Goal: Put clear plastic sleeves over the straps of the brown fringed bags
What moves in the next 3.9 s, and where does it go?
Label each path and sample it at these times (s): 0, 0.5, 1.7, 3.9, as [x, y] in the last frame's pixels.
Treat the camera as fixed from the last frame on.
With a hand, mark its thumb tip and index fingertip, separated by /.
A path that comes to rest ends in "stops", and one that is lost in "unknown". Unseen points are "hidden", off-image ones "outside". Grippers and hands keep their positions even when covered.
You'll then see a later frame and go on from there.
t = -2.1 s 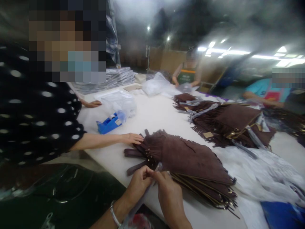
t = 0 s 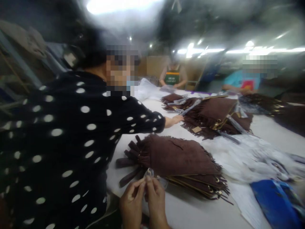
long clear plastic sleeve: [147, 188] [142, 184] [137, 205] [198, 123]
right hand: [147, 179]/[144, 188] [150, 178]/[145, 187] [147, 181]/[143, 184] [273, 155]/[260, 147]

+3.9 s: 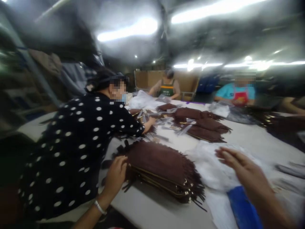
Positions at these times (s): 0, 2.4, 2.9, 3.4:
brown fringed bag: [157, 162] hidden [148, 160] [148, 160]
right hand: [225, 154]/[220, 149] outside outside outside/[229, 227]

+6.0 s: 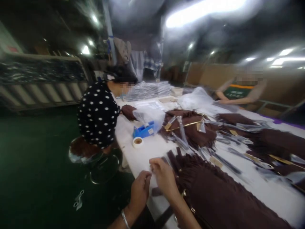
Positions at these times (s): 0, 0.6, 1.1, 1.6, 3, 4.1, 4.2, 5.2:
left hand: [151, 178]/[154, 179] [148, 174]/[151, 172] unknown
right hand: [153, 163]/[150, 161] [134, 147]/[134, 142] outside unknown

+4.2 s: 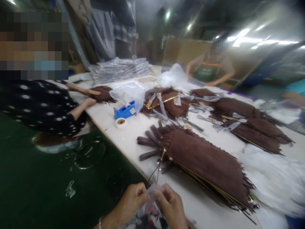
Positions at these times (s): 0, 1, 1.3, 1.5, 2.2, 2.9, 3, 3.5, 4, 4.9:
small clear plastic sleeve: [152, 194] [161, 188] [149, 183] [149, 184] [148, 190] [158, 176] [161, 175] [166, 173] [170, 168] [172, 166]
left hand: [152, 194]/[145, 199] [164, 186]/[161, 190] [152, 178]/[152, 182] [153, 179]/[151, 183] [152, 178]/[152, 185] [158, 171]/[162, 179] [160, 169]/[165, 177] [165, 167]/[169, 171] [167, 162]/[169, 160] [174, 159]/[172, 161]
right hand: [156, 190]/[159, 199] [167, 161]/[167, 162] [167, 163]/[164, 164] [167, 163]/[165, 162] [167, 164]/[165, 162] [169, 167]/[165, 165] [170, 170]/[168, 166] [172, 172]/[171, 173] [176, 167]/[173, 170] [177, 166]/[173, 166]

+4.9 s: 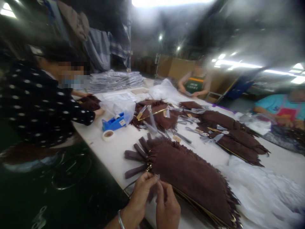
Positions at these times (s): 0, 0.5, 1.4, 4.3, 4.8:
right hand: [160, 187]/[157, 186] [157, 187]/[155, 182] [157, 192]/[155, 181] outside outside

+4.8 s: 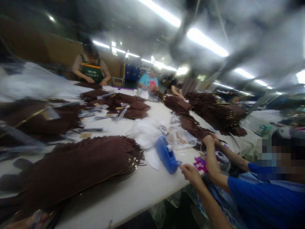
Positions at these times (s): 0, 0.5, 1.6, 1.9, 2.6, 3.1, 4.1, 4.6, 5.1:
right hand: [181, 166]/[182, 172] [72, 224]/[69, 223] [33, 214]/[14, 218] [30, 221]/[38, 218] outside/[36, 225] outside/[38, 224] unknown

